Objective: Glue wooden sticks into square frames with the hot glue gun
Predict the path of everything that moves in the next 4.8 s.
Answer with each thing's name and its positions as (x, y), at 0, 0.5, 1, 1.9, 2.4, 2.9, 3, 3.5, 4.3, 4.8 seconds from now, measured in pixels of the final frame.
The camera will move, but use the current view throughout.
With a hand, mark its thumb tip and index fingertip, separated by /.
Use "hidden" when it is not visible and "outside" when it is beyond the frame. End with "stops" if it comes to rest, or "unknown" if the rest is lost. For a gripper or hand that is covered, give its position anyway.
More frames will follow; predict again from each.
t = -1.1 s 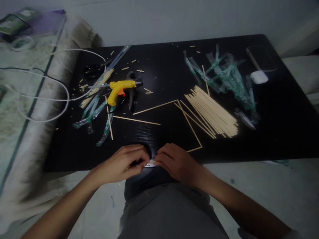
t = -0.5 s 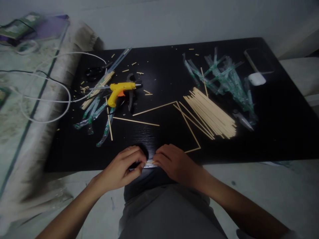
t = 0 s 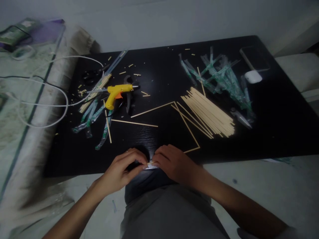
thin wooden stick: (174, 156) (174, 156) (174, 156) (174, 156) (176, 157) (193, 183) (228, 194) (298, 145) (158, 152) (149, 140)
left hand: (144, 166)/(146, 165) (145, 166)/(145, 166) (140, 166)/(148, 163) (146, 166)/(150, 168) (128, 134)/(131, 129) (178, 156)/(193, 146) (186, 157)/(199, 145) (191, 157)/(201, 144) (156, 163)/(155, 141) (142, 145)/(144, 143)
right hand: (154, 161)/(155, 163) (153, 163)/(154, 163) (153, 162)/(154, 162) (153, 162)/(154, 163) (154, 167)/(155, 167) (189, 173)/(185, 172) (208, 166)/(200, 163) (281, 137)/(253, 145) (160, 147)/(153, 144) (194, 140)/(197, 138)

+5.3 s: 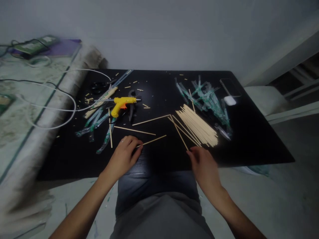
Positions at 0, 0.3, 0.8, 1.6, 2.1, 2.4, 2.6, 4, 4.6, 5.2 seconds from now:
right hand: (188, 151)/(189, 151) (190, 152)/(186, 153) (187, 150)/(191, 159) (189, 152)/(193, 161) (178, 131)/(174, 130) (179, 124)/(174, 124) (175, 124)/(173, 123) (168, 116)/(167, 116) stops

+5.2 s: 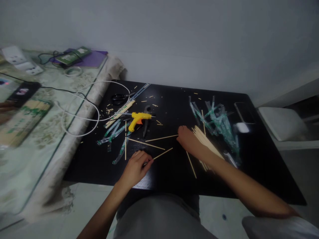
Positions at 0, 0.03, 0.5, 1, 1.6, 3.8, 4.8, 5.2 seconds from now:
thin wooden stick: (156, 157) (156, 157) (156, 157) (156, 157) (155, 156) (155, 156) (152, 153) (152, 150)
thin wooden stick: (162, 138) (162, 138) (162, 138) (163, 139) (162, 138) (176, 156) (145, 149) (145, 146)
thin wooden stick: (189, 157) (189, 157) (189, 157) (189, 157) (189, 157) (189, 157) (200, 148) (211, 135)
left hand: (152, 160)/(152, 162) (152, 160)/(152, 162) (152, 160)/(152, 161) (152, 160)/(152, 162) (146, 145)/(145, 142) (205, 174)/(202, 174) (154, 153)/(159, 150) (154, 151)/(158, 147)
right hand: (180, 136)/(178, 134) (180, 136)/(178, 135) (179, 136)/(179, 135) (180, 136)/(179, 135) (182, 137)/(179, 135) (189, 161)/(183, 156) (198, 147)/(195, 143) (205, 134)/(199, 134)

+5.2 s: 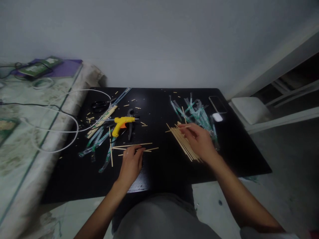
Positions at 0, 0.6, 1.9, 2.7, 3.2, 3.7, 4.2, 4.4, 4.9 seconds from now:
thin wooden stick: (187, 127) (196, 122) (173, 162) (173, 161) (173, 162) stops
left hand: (141, 153)/(145, 148) (144, 153)/(145, 147) (154, 168)/(156, 172) (156, 171)/(157, 175) (157, 175)/(157, 178) (158, 174)/(157, 177) (152, 180)/(154, 182) (153, 179)/(154, 180) (155, 174)/(156, 179)
right hand: (182, 128)/(178, 128) (210, 111)/(200, 117) (154, 165)/(155, 169) (157, 167)/(158, 171) (157, 171)/(158, 174) (156, 170)/(159, 174) (155, 174)/(158, 178) (155, 173)/(159, 177) (156, 173)/(159, 175)

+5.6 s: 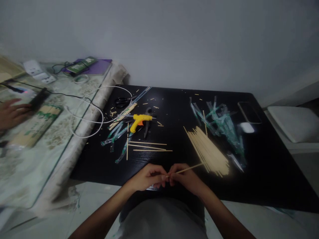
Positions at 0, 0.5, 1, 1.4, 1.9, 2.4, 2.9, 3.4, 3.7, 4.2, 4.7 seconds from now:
thin wooden stick: (185, 170) (185, 170) (185, 169) (190, 168) (189, 166) (193, 170) (195, 181) (187, 176) (168, 172) (175, 187) (178, 184)
left hand: (168, 177)/(166, 182) (167, 178)/(165, 182) (168, 177)/(165, 182) (159, 174)/(158, 179) (139, 125)/(140, 125) (171, 169)/(170, 176) (167, 166)/(164, 169) (171, 175)/(170, 168) (162, 160)/(164, 159) (161, 165)/(159, 169) (160, 170)/(162, 174)
right hand: (168, 176)/(170, 178) (169, 175)/(170, 178) (169, 175)/(170, 178) (176, 169)/(177, 174) (178, 164)/(173, 170) (174, 165)/(171, 168) (170, 168)/(169, 171) (174, 164)/(177, 184) (160, 179)/(177, 190) (159, 176)/(168, 184) (160, 173)/(160, 180)

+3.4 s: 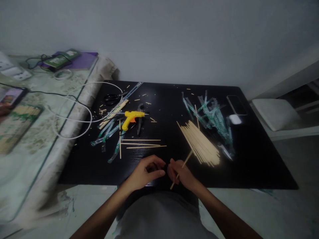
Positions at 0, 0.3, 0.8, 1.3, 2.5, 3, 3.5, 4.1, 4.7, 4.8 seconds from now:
thin wooden stick: (181, 169) (162, 167) (170, 180) (173, 178) (175, 176) (176, 177) (181, 176) (182, 177) (156, 170) (153, 169)
left hand: (166, 169)/(165, 163) (156, 155)/(158, 155) (156, 160)/(154, 165) (155, 166)/(157, 169) (158, 165)/(156, 171) (158, 170)/(155, 173) (154, 162)/(150, 167) (161, 146)/(159, 136) (158, 168)/(155, 177) (155, 168)/(151, 177)
right hand: (168, 159)/(172, 178) (155, 174)/(172, 183) (154, 172)/(163, 179) (155, 169)/(155, 176) (158, 169)/(158, 177) (159, 172)/(159, 179) (169, 154)/(168, 163) (168, 155)/(166, 165) (164, 150)/(162, 152) (162, 149)/(160, 150)

